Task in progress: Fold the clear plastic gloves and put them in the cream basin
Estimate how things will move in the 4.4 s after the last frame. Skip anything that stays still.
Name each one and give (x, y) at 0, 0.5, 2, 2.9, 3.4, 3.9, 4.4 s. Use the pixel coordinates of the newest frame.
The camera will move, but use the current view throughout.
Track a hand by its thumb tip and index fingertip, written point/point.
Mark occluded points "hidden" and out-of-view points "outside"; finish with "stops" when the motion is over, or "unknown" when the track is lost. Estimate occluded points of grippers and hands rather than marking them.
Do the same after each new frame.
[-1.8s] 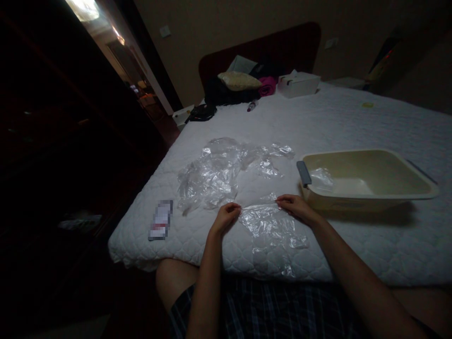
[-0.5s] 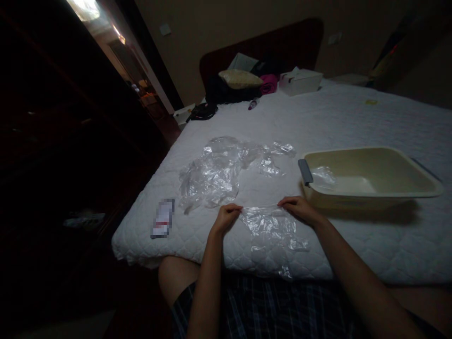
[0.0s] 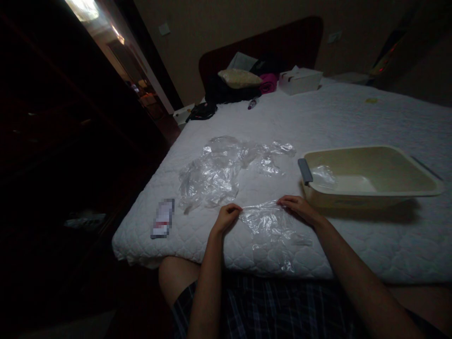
clear plastic glove: (272, 232) (272, 231) (272, 231) (268, 227) (269, 224) stops
left hand: (240, 212)/(242, 211) (243, 213)/(242, 209) (239, 214)/(240, 221) (241, 210)/(239, 209) (245, 212)/(239, 208) (245, 212)/(241, 205) (243, 210)/(241, 204)
right hand: (281, 202)/(278, 205) (279, 206)/(276, 203) (291, 212)/(293, 215) (286, 204)/(285, 207) (285, 206)/(284, 205) (286, 206)/(285, 206) (283, 204)/(282, 203)

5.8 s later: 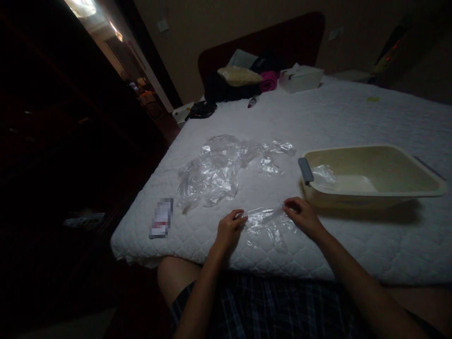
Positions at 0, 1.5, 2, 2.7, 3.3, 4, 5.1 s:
left hand: (242, 224)/(249, 219) (249, 215)/(253, 212) (236, 210)/(234, 207) (246, 219)/(244, 218) (245, 217)/(242, 212) (247, 217)/(243, 211) (240, 221)/(243, 219)
right hand: (284, 208)/(285, 205) (273, 210)/(271, 209) (289, 203)/(288, 201) (286, 211)/(287, 214) (285, 211)/(283, 211) (282, 210)/(282, 212) (285, 213)/(283, 212)

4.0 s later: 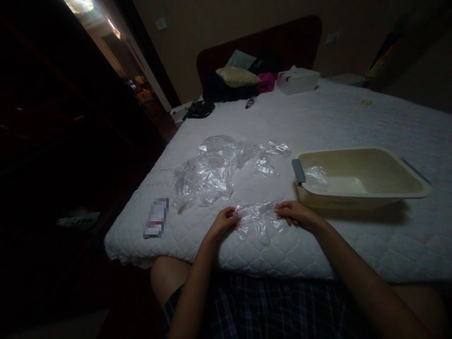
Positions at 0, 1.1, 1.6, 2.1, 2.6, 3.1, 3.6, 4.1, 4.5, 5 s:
clear plastic glove: (259, 220) (258, 222) (259, 220) (244, 223) (254, 222) (253, 222) (253, 221) (251, 217) (251, 221) (250, 217)
left hand: (241, 217)/(238, 212) (234, 221)/(237, 219) (235, 226)/(239, 224) (233, 227)/(237, 217) (244, 237)/(250, 226) (238, 235)/(240, 225) (229, 230)/(231, 224) (233, 229)/(233, 221) (234, 230)/(235, 224) (233, 232)/(237, 230)
right hand: (276, 211)/(276, 213) (278, 213)/(276, 213) (279, 204)/(276, 203) (256, 218)/(259, 220) (261, 207)/(262, 215) (268, 205)/(270, 206) (259, 229)/(251, 226) (259, 224)/(253, 223) (260, 231)/(252, 228) (255, 223)/(254, 223)

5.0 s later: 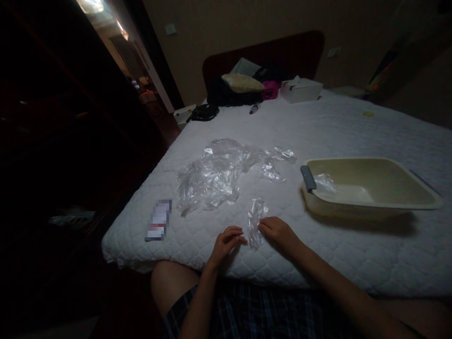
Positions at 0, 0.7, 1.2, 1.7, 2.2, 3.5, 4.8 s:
clear plastic glove: (256, 222) (258, 229) (256, 219) (253, 216) (247, 211) (245, 214) (252, 218)
left hand: (240, 238)/(243, 235) (251, 231)/(254, 229) (250, 226)/(251, 233) (250, 223)/(250, 228) (248, 221)/(248, 224) (243, 218)/(242, 215) (246, 226)/(249, 216)
right hand: (263, 229)/(260, 228) (269, 234)/(261, 229) (265, 224)/(267, 221) (264, 224)/(259, 219) (260, 223)/(253, 217) (257, 225)/(249, 216) (261, 223)/(254, 213)

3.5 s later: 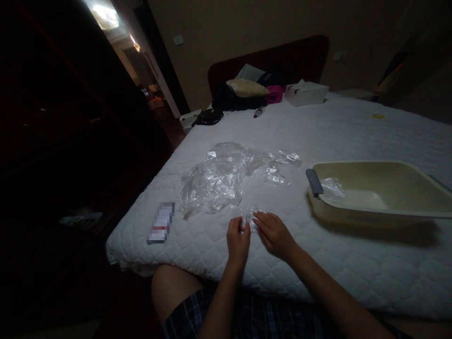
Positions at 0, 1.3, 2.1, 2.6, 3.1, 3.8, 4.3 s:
clear plastic glove: (249, 219) (255, 223) (256, 222) (256, 224) (259, 235) (263, 233) (266, 226)
left hand: (247, 223)/(245, 219) (249, 232)/(253, 221) (247, 232)/(252, 219) (249, 234)/(256, 227) (251, 227)/(249, 228) (260, 227)/(255, 228) (250, 222)/(253, 224)
right hand: (261, 230)/(252, 221) (265, 229)/(257, 218) (264, 228)/(257, 224) (264, 229)/(258, 222) (280, 213)/(269, 211) (264, 231)/(263, 228) (269, 222)/(268, 221)

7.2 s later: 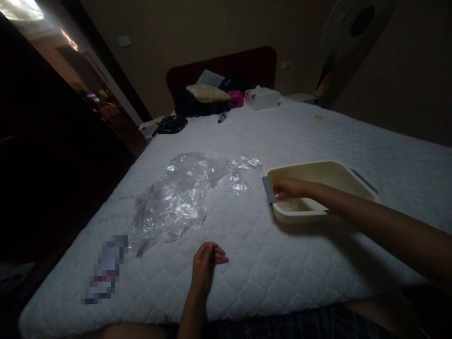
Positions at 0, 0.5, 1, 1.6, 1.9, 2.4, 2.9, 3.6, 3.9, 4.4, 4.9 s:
clear plastic glove: (238, 182) (238, 182) (238, 182) (238, 182) (238, 182) (235, 193) (222, 233) (220, 230) (222, 232) (219, 243) (213, 239)
left hand: (213, 244)/(217, 247) (212, 244)/(217, 247) (212, 244)/(217, 247) (212, 244)/(217, 247) (210, 246)/(216, 249) (208, 245)/(215, 248) (203, 242)/(213, 241) (207, 242)/(212, 228) (207, 234)/(211, 232) (207, 235)/(210, 233) (209, 237)/(210, 236)
right hand: (277, 200)/(277, 199) (280, 200)/(280, 200) (278, 194)/(276, 198) (230, 206)/(225, 201) (233, 203)/(235, 192) (236, 207)/(236, 208) (236, 220)/(234, 220) (234, 223)/(234, 220) (234, 222)/(235, 215) (224, 251)/(226, 231) (223, 244)/(220, 242)

